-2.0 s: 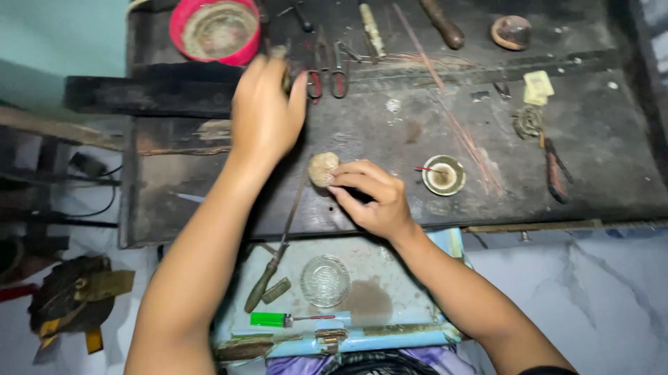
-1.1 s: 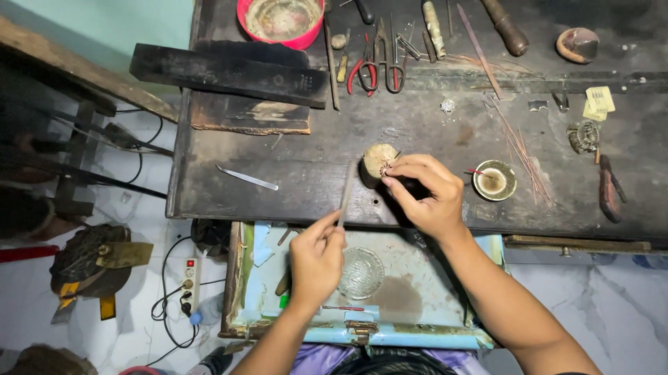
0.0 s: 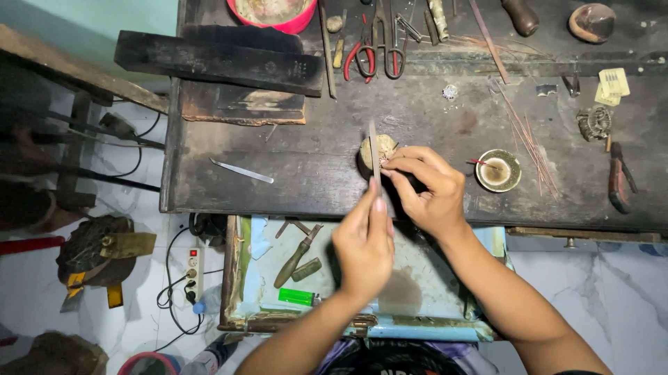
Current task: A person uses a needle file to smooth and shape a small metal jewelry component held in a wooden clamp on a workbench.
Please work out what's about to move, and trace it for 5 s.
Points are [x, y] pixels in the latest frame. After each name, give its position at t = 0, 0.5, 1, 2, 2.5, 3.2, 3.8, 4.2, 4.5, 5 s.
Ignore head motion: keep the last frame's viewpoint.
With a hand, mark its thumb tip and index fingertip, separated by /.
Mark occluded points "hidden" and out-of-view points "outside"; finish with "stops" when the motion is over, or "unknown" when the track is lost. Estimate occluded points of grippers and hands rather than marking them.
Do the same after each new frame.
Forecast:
flat metal needle file: [377, 174] [377, 179] [373, 194] [379, 196] [364, 167] [370, 193] [379, 154] [374, 188] [366, 150] [380, 152]
left hand: [377, 203]/[378, 180] [380, 214]/[379, 191] [369, 231]/[368, 203] [382, 228]/[377, 202] [358, 201]/[362, 177] [366, 231]/[365, 203] [369, 170]/[375, 151] [372, 220]/[372, 196] [361, 177]/[365, 155] [371, 164]/[377, 148]

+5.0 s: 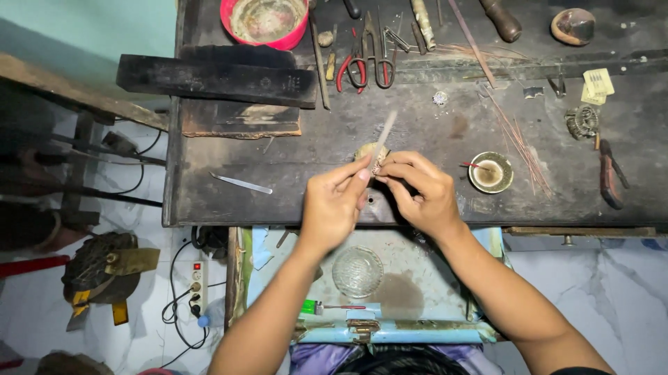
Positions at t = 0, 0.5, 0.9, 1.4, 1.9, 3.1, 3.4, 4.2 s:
flat metal needle file: [374, 159] [372, 164] [368, 191] [371, 163] [368, 173] [365, 163] [370, 181] [370, 167]
left hand: [365, 172]/[371, 156] [366, 177]/[374, 163] [364, 216]/[368, 198] [363, 189]/[368, 168] [363, 194]/[368, 174] [370, 191]/[365, 169] [379, 213]/[374, 192] [360, 184]/[367, 168]

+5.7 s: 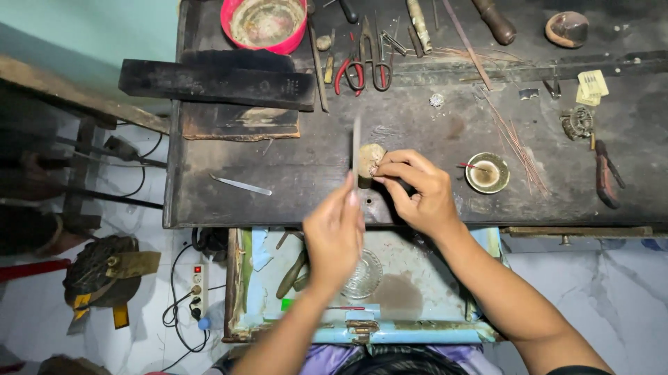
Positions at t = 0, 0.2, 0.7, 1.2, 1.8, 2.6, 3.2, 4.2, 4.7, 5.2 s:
flat metal needle file: [355, 170] [368, 198] [352, 175] [365, 173] [367, 169] [356, 164] [353, 166] [353, 161] [349, 165] [348, 169]
small copper jewelry setting: [374, 171] [374, 170] [373, 171] [372, 172] [373, 172] [373, 171] [375, 171] [381, 218] [380, 221] [382, 226]
left hand: [354, 198]/[355, 175] [370, 228]/[372, 208] [348, 207]/[348, 182] [358, 186]/[365, 171] [359, 180]/[368, 167] [353, 183]/[356, 163] [349, 195]/[352, 174] [378, 216]/[376, 206] [375, 220]/[373, 214] [375, 226]/[373, 220]
right hand: [380, 173]/[376, 176] [381, 172]/[375, 176] [375, 177]/[375, 175] [376, 174]/[375, 176] [378, 171]/[375, 175] [377, 173]/[375, 174] [379, 173]/[376, 176] [387, 218]/[390, 215] [388, 222]/[389, 219] [387, 225]/[384, 221]

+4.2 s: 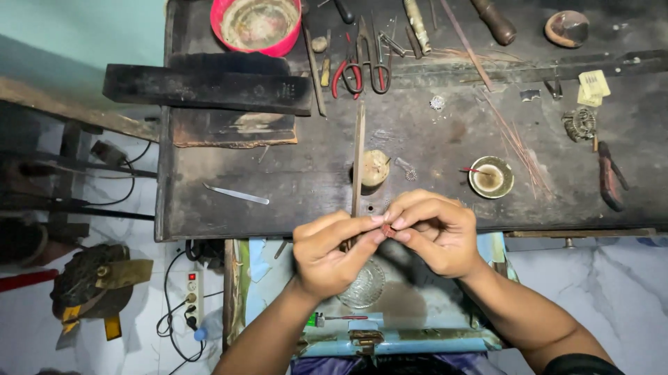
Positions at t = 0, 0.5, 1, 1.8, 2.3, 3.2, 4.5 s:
flat metal needle file: [358, 172] [353, 176] [352, 181] [357, 185] [359, 185] [356, 198] [352, 185]
small copper jewelry setting: [388, 230] [388, 235] [390, 239] [393, 245] [394, 245] [392, 242] [389, 231]
left hand: [385, 229]/[383, 219] [382, 234]/[381, 228] [383, 240]/[381, 234] [388, 246]/[381, 235] [391, 245]/[381, 234] [386, 243]/[380, 238] [385, 236]/[380, 228]
right hand: [394, 230]/[397, 226] [395, 235]/[396, 231] [394, 238]/[391, 234] [403, 247]/[396, 236] [403, 248]/[398, 238] [401, 238]/[399, 234] [402, 232]/[393, 221]

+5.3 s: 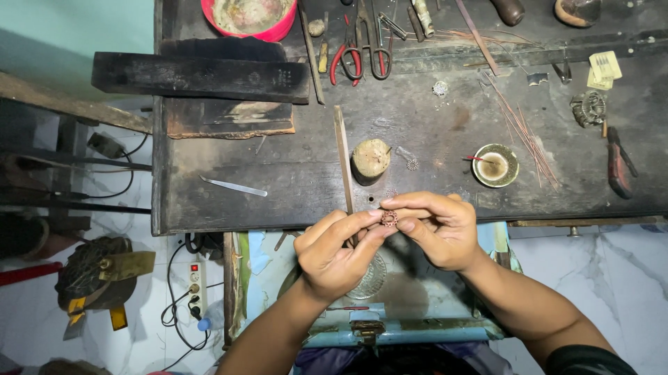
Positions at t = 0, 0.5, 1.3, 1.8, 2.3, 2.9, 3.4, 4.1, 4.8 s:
flat metal needle file: [345, 174] [346, 175] [274, 145] [276, 145] [363, 174] [341, 174] [341, 176] [338, 176] [351, 180]
small copper jewelry setting: [389, 218] [390, 218] [409, 176] [402, 198] [392, 224] [383, 230] [383, 232] [380, 231] [385, 228]
small copper jewelry setting: [390, 194] [390, 194] [390, 194] [391, 200] [403, 222] [403, 229] [406, 232] [393, 193] hidden
left hand: [388, 222]/[378, 213] [386, 223]/[380, 211] [313, 193]/[307, 174] [314, 192]/[310, 176] [384, 222]/[385, 215] [381, 229]/[378, 221] [380, 232]/[378, 224] [380, 229]/[378, 223] [384, 229]/[382, 220]
right hand: [402, 218]/[390, 204] [399, 223]/[392, 205] [414, 179]/[412, 169] [390, 205]/[387, 190] [398, 228]/[399, 200] [408, 232]/[411, 217] [416, 231]/[416, 215] [396, 209]/[383, 188] [391, 231]/[392, 225]

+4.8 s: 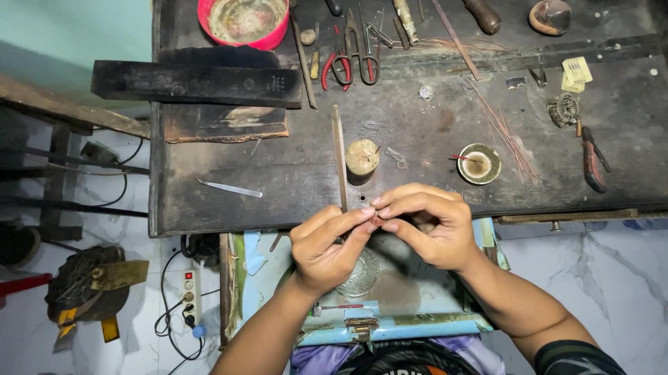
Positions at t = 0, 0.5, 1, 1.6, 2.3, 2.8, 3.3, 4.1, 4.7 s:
flat metal needle file: [342, 174] [354, 209] [359, 211] [358, 203] [361, 194] [361, 198] [364, 171] [357, 210] [359, 193]
small copper jewelry setting: [376, 219] [368, 177] [367, 176] [367, 178] [369, 178] [369, 177] [369, 172] stops
left hand: [374, 219]/[372, 211] [350, 238]/[354, 213] [355, 237]/[357, 211] [357, 230]/[356, 202] [359, 223]/[360, 197] [355, 222]/[358, 197] [362, 184]/[364, 162] [355, 238]/[355, 208] [356, 218]/[358, 191]
right hand: [381, 222]/[382, 216] [370, 182]/[372, 173] [370, 180]/[371, 176] [371, 180]/[372, 183] [370, 179]/[372, 175] [369, 177]/[370, 173] [371, 174]/[372, 170] [372, 171]/[371, 173] [367, 173]/[368, 175]

